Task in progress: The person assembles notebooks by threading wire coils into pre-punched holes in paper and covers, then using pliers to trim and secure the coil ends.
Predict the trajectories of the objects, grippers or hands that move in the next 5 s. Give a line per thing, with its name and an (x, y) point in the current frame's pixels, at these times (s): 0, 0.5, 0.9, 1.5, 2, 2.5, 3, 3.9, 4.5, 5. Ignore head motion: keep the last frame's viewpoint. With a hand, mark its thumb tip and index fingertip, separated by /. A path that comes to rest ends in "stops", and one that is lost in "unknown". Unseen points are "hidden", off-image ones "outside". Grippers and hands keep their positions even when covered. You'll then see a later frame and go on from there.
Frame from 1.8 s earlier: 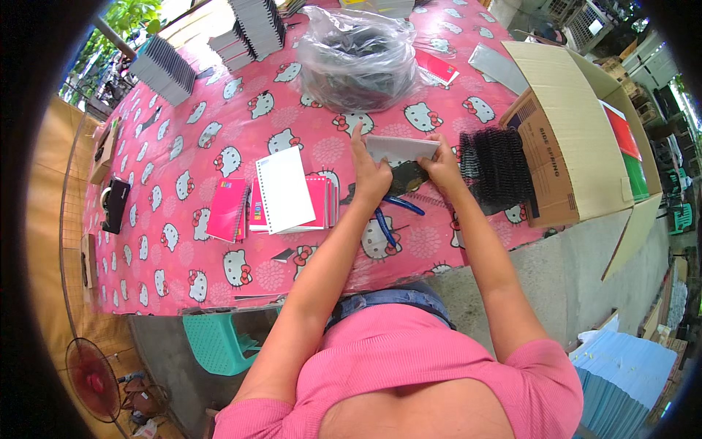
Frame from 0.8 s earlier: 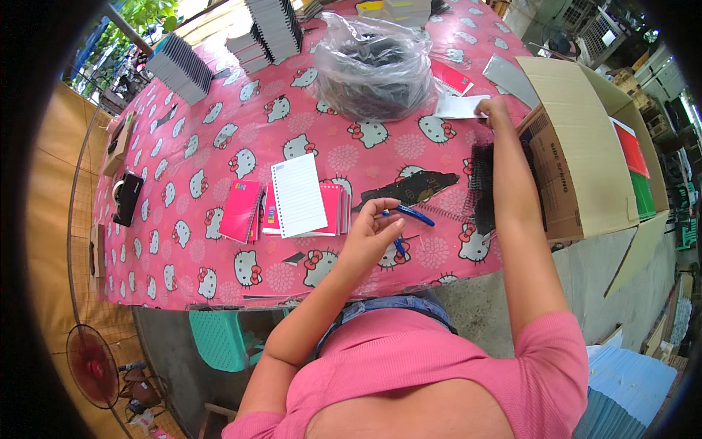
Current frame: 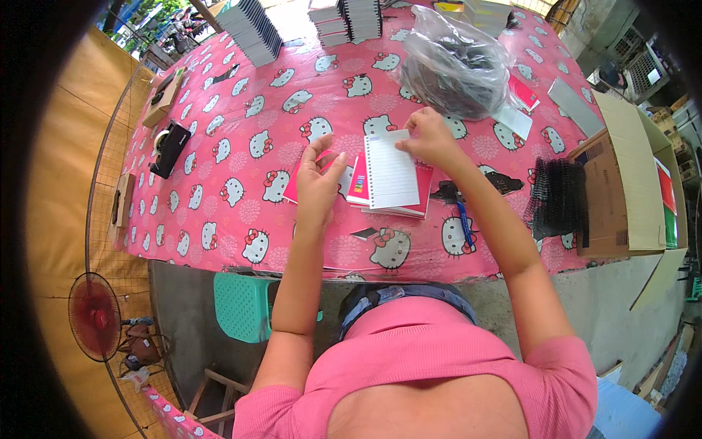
loose pink cover: (523, 93) (523, 93) (523, 93) (521, 91) (530, 120) (513, 122) stops
pink cover with white underside: hidden hidden hidden hidden (520, 95) (515, 95) (542, 76) (498, 118) (463, 152) (463, 152)
lined pages with pink cover: (392, 169) (314, 186) (304, 196) (305, 200) (305, 205) (304, 207) (309, 205) (321, 205) (318, 218) (307, 234)
pink notebook cover with logo: (421, 189) (421, 189) (421, 189) (421, 189) (421, 189) (421, 189) (421, 189) (425, 132) (419, 130) (419, 130)
left hand: (345, 153)/(334, 134) (301, 176)/(290, 160) (280, 186)/(270, 174) (284, 187)/(277, 177) (282, 194)/(277, 183) (279, 196)/(273, 185) (285, 202)/(278, 192) (304, 198)/(291, 193) (302, 214)/(292, 209) (294, 233)/(283, 229)
right hand: (398, 140)/(410, 127) (494, 101)/(500, 106) (526, 101)/(536, 97) (517, 104)/(529, 99) (540, 126)/(542, 124) (521, 101)/(532, 103) (542, 97)/(550, 84) (441, 122)/(461, 111) (370, 211)/(369, 184) (374, 187)/(377, 183)

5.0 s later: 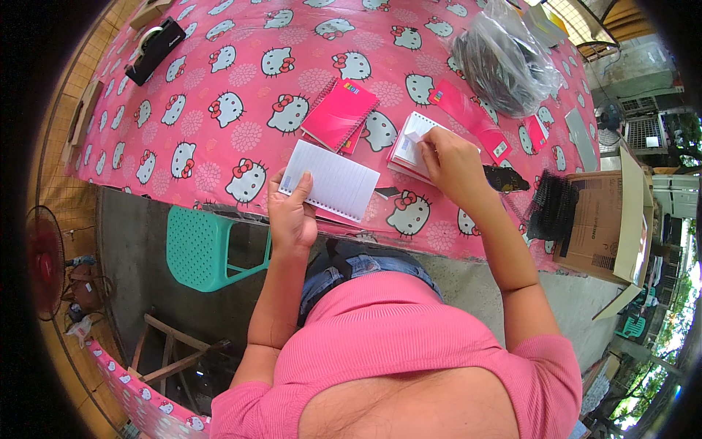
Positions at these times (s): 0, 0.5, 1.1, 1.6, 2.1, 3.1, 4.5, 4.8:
pink cover with white underside: (493, 143) (493, 143) (493, 143) (493, 143) (493, 143) (504, 151) (385, 203) (387, 208)
lined pages with pink cover: (330, 180) (339, 178) (413, 153) (421, 161) (425, 161) (458, 136) (388, 199) (390, 205)
white punched sheet: (417, 134) (415, 135) (447, 138) (458, 103) hidden hidden hidden hidden
left hand: (306, 174)/(289, 166) (316, 169)/(298, 159) (403, 132)/(389, 110) (399, 118)/(395, 105) (402, 125)/(398, 102) (427, 128)/(425, 115) (369, 199)/(361, 177) (371, 200)/(367, 190)
right hand: (422, 148)/(424, 145) (415, 162)/(417, 149) (443, 124)/(444, 122) (477, 149)/(480, 145) (484, 213)/(499, 177) (511, 153)/(524, 147) (407, 211)/(414, 203) (406, 213)/(412, 206)

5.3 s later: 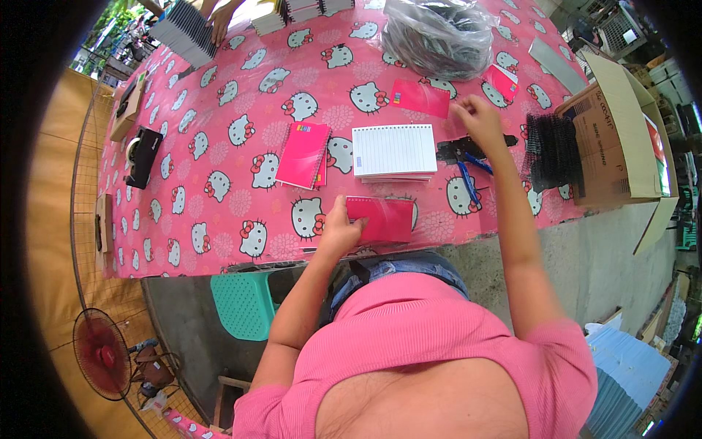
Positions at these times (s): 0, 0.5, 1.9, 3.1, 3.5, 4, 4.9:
pink notebook cover with logo: (421, 99) (437, 73) (416, 140) (404, 144) (409, 147) (406, 151) (388, 144)
stack of punched lined pages: (394, 150) (394, 150) (416, 133) (403, 139) (410, 140) (406, 142) (385, 131)
black wire coil: hidden hidden (526, 133) (438, 141) (432, 140) (417, 143) (393, 131)
left hand: (366, 219)/(352, 204) (338, 187)/(316, 171) (412, 139)/(407, 130) (410, 147)/(400, 116) (414, 151)/(406, 137) (410, 151)/(407, 122) (379, 135)/(370, 113)
right hand: (450, 106)/(458, 105) (452, 90)/(461, 82) (524, 132)/(533, 134) (435, 147)/(439, 130) (437, 145)/(444, 136) (423, 167)/(426, 150) (410, 154)/(412, 134)

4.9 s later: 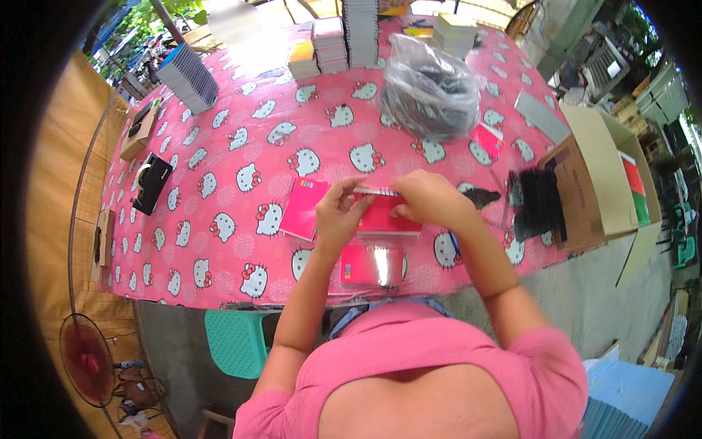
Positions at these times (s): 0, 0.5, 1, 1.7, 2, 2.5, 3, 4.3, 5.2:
pink notebook cover with logo: (380, 204) (373, 202) (397, 192) (390, 197) (390, 197) (388, 225) (380, 226) (385, 219) (303, 205)
stack of punched lined pages: (377, 192) (373, 189) (395, 182) hidden hidden hidden hidden hidden hidden
blue-handled pliers: (454, 241) (454, 241) (454, 241) (429, 250) (426, 247) (450, 197) (444, 187) (442, 197) (448, 241)
black wire coil: (384, 192) (376, 188) (409, 179) (409, 199) (409, 199) (408, 214) (399, 220) (405, 215) (315, 220)
left hand: (372, 196)/(365, 176) (366, 196)/(362, 177) (374, 193)/(367, 181) (398, 229)/(398, 219) (392, 230)/(393, 220) (425, 201)/(424, 166) (420, 199)/(419, 176) (408, 184)/(418, 169) (302, 195)/(276, 164)
right hand: (399, 213)/(401, 195) (384, 208)/(390, 190) (448, 190)/(461, 177) (428, 262)/(431, 233) (423, 258)/(422, 241) (443, 204)/(446, 184) (434, 199)/(435, 177) (436, 201)/(442, 200) (318, 187)/(316, 187)

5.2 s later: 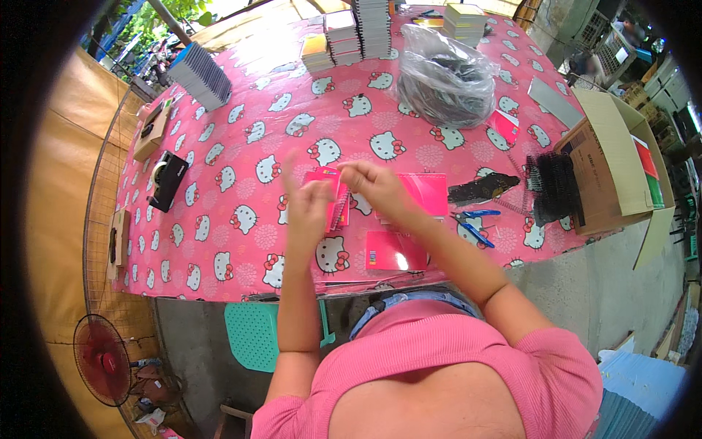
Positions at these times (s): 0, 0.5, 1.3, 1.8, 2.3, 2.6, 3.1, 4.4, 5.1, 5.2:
pink notebook cover with logo: (326, 192) (316, 203) stops
pink notebook cover with logo: (422, 194) (422, 194) (402, 191) (399, 183) (325, 181) (324, 200) (341, 231) (406, 192) stops
stack of punched lined pages: hidden hidden hidden hidden (394, 209) (394, 209) (394, 209) hidden (413, 185) (411, 183)
plain white sheet: hidden hidden hidden (389, 203) (414, 187) (402, 190) (394, 190) (457, 155) stops
left hand: (325, 182)/(297, 153) (355, 180)/(352, 171) (359, 199)/(355, 191) (356, 189)/(354, 185) (299, 190)/(289, 171) (303, 209)/(294, 189) (308, 228)/(312, 206) (384, 193)/(377, 170) (401, 198)/(387, 164) (406, 191)/(387, 159)
right hand: (340, 173)/(338, 174) (442, 53)/(444, 40) (387, 207)/(387, 197) (396, 198)/(388, 193) (394, 217)/(389, 198) (397, 215)/(394, 199) (395, 195)/(402, 190) (438, 173)/(441, 168) (420, 194)/(428, 179) (416, 196)/(424, 181)

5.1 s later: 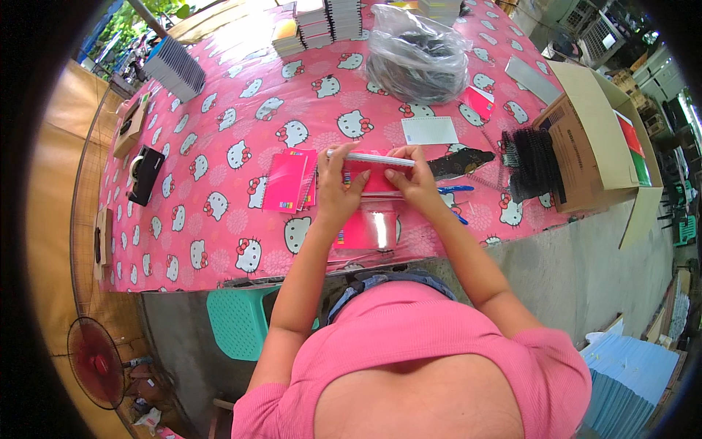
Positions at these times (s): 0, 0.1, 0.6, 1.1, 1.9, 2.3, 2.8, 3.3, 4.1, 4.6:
pink notebook cover with logo: (374, 173) (374, 172) (400, 167) (397, 169) (394, 168) (393, 168) (392, 171) (386, 169) (370, 163) (371, 170)
stack of punched lined pages: (375, 158) (373, 156) (404, 157) (403, 159) (397, 159) (394, 159) (390, 161) (381, 160) (361, 149) (359, 153)
black wire coil: hidden hidden hidden (436, 160) (418, 161) (416, 160) (435, 162) (404, 162) (382, 151) (376, 155)
left hand: (368, 174)/(352, 139) (373, 167)/(352, 134) (401, 166)/(396, 159) (404, 168)/(396, 159) (401, 166)/(394, 156) (401, 167)/(393, 156) (406, 171)/(397, 152) (398, 172)/(391, 146) (374, 159)/(363, 129) (368, 163)/(360, 146)
right hand: (388, 169)/(396, 154) (385, 172)/(393, 157) (466, 159)/(466, 150) (438, 167)/(432, 154) (416, 160)/(421, 152) (412, 158)/(419, 154) (454, 139)/(460, 140) (409, 180)/(411, 163) (391, 174)/(397, 157) (381, 174)/(390, 156)

